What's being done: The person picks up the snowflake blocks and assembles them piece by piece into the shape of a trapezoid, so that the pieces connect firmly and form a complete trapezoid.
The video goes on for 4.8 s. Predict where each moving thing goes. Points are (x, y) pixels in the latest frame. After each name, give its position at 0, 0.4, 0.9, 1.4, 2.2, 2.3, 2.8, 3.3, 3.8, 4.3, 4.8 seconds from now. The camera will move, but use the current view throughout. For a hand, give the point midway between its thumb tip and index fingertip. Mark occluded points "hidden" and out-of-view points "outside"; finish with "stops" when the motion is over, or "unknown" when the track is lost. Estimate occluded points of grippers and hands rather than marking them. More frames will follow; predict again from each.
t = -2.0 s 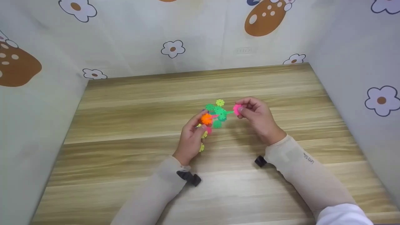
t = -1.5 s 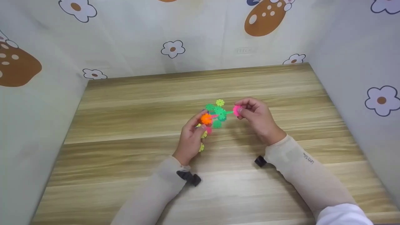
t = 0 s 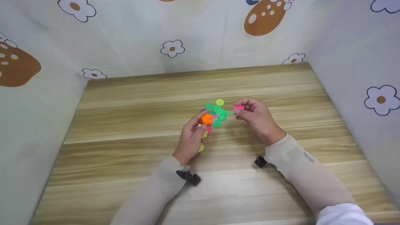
multicolored snowflake block chain: (207, 119) (207, 119) (208, 119) (208, 120) (210, 121) (210, 121) (211, 122) (211, 121) (211, 120) (216, 124) (222, 111)
pink snowflake block: (239, 109) (239, 109) (239, 109) (238, 109) (241, 115) (241, 115) (242, 117) (241, 116) (239, 114) (244, 122) (239, 143)
left hand: (205, 119) (205, 119) (206, 119) (206, 119) (209, 121) (209, 121) (210, 122) (209, 121) (209, 121) (212, 125) (200, 120)
right hand: (233, 111) (232, 110) (233, 110) (232, 109) (226, 118) (225, 118) (224, 119) (225, 116) (227, 115) (225, 125) (229, 116)

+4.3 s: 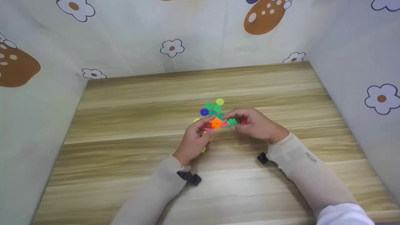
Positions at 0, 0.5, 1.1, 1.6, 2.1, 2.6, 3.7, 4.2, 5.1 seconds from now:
multicolored snowflake block chain: (216, 124) (222, 110) (229, 134) (234, 137) (234, 136) (236, 137) (237, 139) (238, 139) (239, 143)
pink snowflake block: (244, 122) (239, 142) (234, 166) (233, 166) (221, 163) (229, 166) (233, 169) (236, 170) (241, 174)
blue snowflake block: hidden hidden hidden hidden (198, 130) (197, 133) (199, 139) (204, 127) (208, 128)
left hand: (212, 125) (200, 119) (207, 124) (203, 122) (195, 128) (195, 134) (198, 140) (200, 128) (203, 130)
right hand: (225, 125) (229, 116) (219, 132) (218, 125) (221, 120) (220, 121) (219, 122) (218, 124) (217, 129)

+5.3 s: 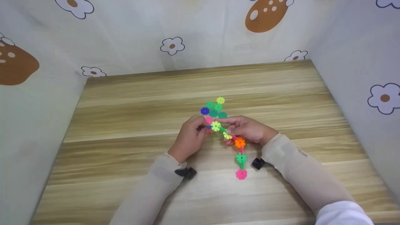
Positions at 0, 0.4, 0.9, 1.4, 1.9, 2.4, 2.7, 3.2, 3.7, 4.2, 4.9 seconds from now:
yellow snowflake block: (198, 121) (198, 121) (198, 121) (198, 121) (200, 132) (200, 136) (200, 126) (200, 124) (202, 125) stops
left hand: (204, 130) (207, 131) (201, 122) (196, 128) (197, 134) (196, 136) (197, 125) stops

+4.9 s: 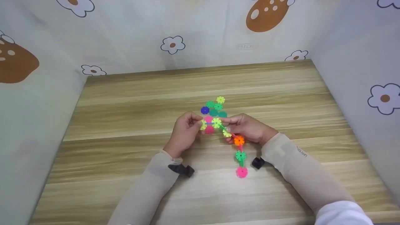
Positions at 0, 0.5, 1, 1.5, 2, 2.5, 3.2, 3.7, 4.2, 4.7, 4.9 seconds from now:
multicolored snowflake block chain: (239, 140) (239, 141) (239, 141) (242, 135) (244, 131) (243, 133) (243, 131) (244, 133) (244, 134) (244, 137) (244, 137)
pink snowflake block: (242, 172) (242, 173) (243, 173) (244, 166) (246, 161) (247, 162) (247, 161) (247, 162) (247, 164) (246, 167) (246, 168)
blue snowflake block: (209, 124) (209, 125) (209, 125) (212, 119) (214, 116) (213, 119) (214, 117) (214, 119) (213, 121) stops
yellow snowflake block: (203, 125) (203, 126) (203, 128) (204, 119) (207, 117) (206, 121) (207, 118) (207, 120) (206, 122) stops
pink snowflake block: (209, 129) (209, 129) (209, 129) (209, 129) (210, 131) (209, 143) (200, 123) (200, 122) (199, 123) stops
left hand: (199, 123) (199, 124) (200, 125) (198, 119) (205, 134) (206, 144) (197, 125) (198, 124) (206, 123) stops
right hand: (219, 127) (219, 127) (219, 128) (222, 121) (224, 118) (222, 121) (222, 117) (221, 120) (220, 121) (220, 124) (220, 124)

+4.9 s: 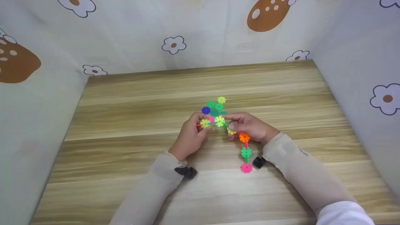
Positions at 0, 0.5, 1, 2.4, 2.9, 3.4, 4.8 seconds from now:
blue snowflake block: (212, 122) (212, 122) (213, 123) (217, 113) stops
yellow snowflake block: (205, 124) (205, 123) (205, 124) (211, 114) stops
pink snowflake block: (199, 125) (198, 124) (199, 124) (202, 115) stops
pink snowflake block: (211, 119) (211, 119) (211, 119) (211, 119) (208, 129) (204, 138) (194, 118)
left hand: (207, 125) (207, 125) (207, 125) (202, 122) (205, 131) (203, 140) (191, 119)
right hand: (221, 124) (220, 124) (221, 125) (226, 115) stops

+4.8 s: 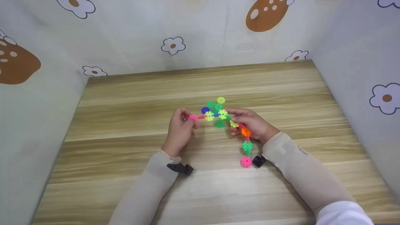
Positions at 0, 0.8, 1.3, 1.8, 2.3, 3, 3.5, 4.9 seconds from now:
yellow snowflake block: (209, 116) (208, 120) (207, 121) (207, 121) (212, 108) stops
pink snowflake block: (201, 117) (200, 122) (202, 118) (204, 113) (205, 109) (204, 110) stops
pink snowflake block: (193, 119) (194, 124) (192, 123) (192, 122) (198, 110) stops
green snowflake block: (219, 124) (219, 124) (219, 124) (219, 124) (219, 124) (219, 124) (221, 132) (186, 116)
left hand: (190, 119) (191, 119) (198, 120) (198, 121) (199, 125) (215, 128) (217, 134) (185, 121)

